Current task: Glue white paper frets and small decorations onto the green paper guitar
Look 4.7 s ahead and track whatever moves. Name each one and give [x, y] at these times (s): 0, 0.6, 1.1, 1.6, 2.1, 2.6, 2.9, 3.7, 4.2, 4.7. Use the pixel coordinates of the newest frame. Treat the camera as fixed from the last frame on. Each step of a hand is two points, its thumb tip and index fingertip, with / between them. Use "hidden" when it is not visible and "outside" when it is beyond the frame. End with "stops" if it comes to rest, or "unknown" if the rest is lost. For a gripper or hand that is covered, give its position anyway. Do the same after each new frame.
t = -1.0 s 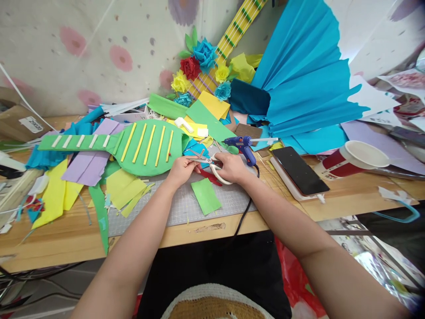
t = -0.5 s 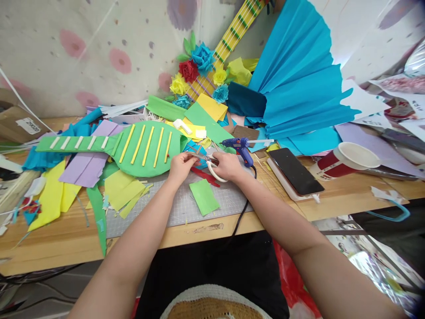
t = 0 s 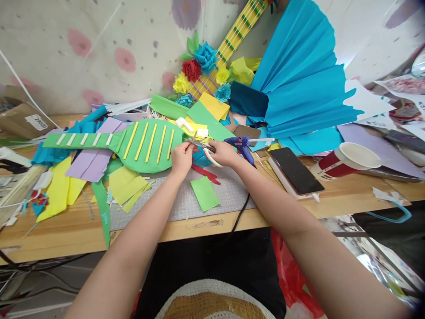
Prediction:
white-handled scissors: [206, 149] [211, 151] [210, 151] [207, 154] stops
left hand: [193, 145]/[197, 148] [197, 149]/[200, 152] [193, 151]/[197, 155] [193, 149]/[196, 152] [192, 146]/[196, 153] [194, 148]/[196, 155] [194, 151]/[194, 159] [194, 151]/[196, 153] stops

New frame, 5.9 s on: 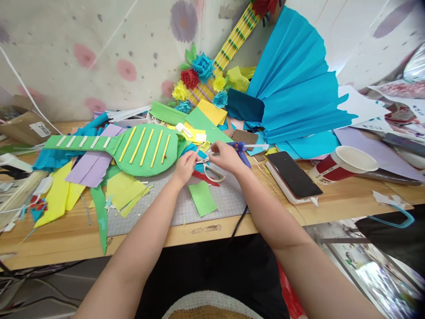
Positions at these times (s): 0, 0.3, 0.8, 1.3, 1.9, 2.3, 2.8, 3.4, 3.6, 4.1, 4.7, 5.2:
white-handled scissors: [209, 167] [209, 167] [209, 167] [209, 167] [209, 167] [205, 164] [205, 162] [206, 150] [200, 150] [195, 160] stops
small dark red paper piece: [191, 154] [205, 160] [207, 159] [211, 161] [200, 154] [192, 153] hidden hidden hidden [183, 160] stops
right hand: [208, 157]/[211, 154] [203, 144]/[210, 160] [201, 149]/[208, 164] [203, 146]/[212, 163] [199, 150]/[203, 162] [210, 167]/[212, 159] [206, 167]/[212, 158] [208, 158]/[214, 155] [199, 164]/[208, 152] [193, 178]/[200, 162] [192, 179]/[201, 169] [195, 172]/[201, 165]

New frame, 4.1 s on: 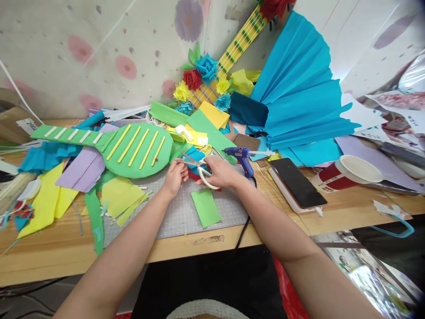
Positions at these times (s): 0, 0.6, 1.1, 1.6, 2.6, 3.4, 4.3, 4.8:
left hand: [187, 159]/[183, 165] [191, 164]/[185, 167] [195, 165]/[189, 169] [191, 162]/[190, 166] [191, 166]/[188, 175] stops
right hand: [195, 183]/[202, 167] [195, 185]/[203, 174] [197, 178]/[203, 170] [198, 170]/[206, 171] stops

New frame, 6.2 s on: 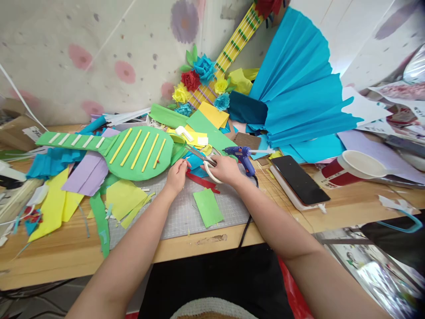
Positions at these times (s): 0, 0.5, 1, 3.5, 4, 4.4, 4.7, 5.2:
white-handled scissors: [207, 163] [202, 165] [201, 168] [200, 157] [201, 167] [201, 169] [200, 169] [205, 154]
right hand: [203, 165]/[211, 166] [199, 169]/[205, 164] [196, 176]/[203, 166] [198, 164]/[200, 162] [198, 170]/[201, 165] [198, 171]/[200, 165] [199, 170]/[201, 166] [200, 161]/[198, 160]

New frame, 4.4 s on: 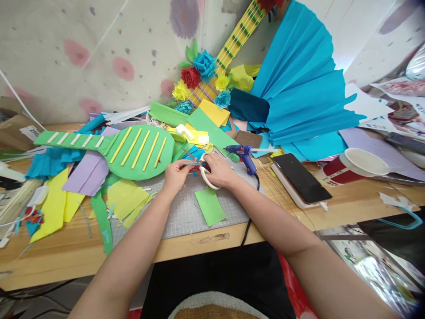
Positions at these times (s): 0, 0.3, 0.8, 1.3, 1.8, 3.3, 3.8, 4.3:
white-handled scissors: [202, 167] [202, 168] [206, 153] [204, 153] [202, 154] hidden hidden [201, 153]
left hand: [196, 163]/[195, 163] [195, 164]/[194, 165] [212, 174]/[198, 148] [217, 173]/[199, 148] [217, 174]/[200, 148] [207, 172]/[197, 148] [215, 171]/[202, 149] [215, 172]/[201, 149]
right hand: [199, 170]/[201, 164] [200, 169]/[202, 165] [201, 160]/[199, 159] unknown

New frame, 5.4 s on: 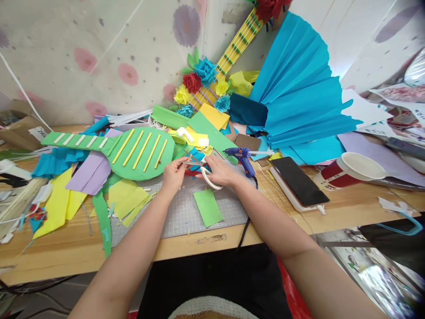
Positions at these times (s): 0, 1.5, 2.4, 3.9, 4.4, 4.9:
white-handled scissors: [203, 168] [201, 169] [201, 169] [220, 161] stops
small dark red paper piece: [185, 163] [185, 167] [183, 165] [196, 159] [200, 162] [200, 160]
left hand: [188, 161]/[190, 159] [192, 166]/[195, 167] [185, 162]/[189, 162] [200, 161]/[202, 166] stops
right hand: [196, 176]/[203, 168] [199, 170]/[204, 169] [199, 170]/[202, 166] [193, 158]/[191, 167] [196, 160]/[191, 164] unknown

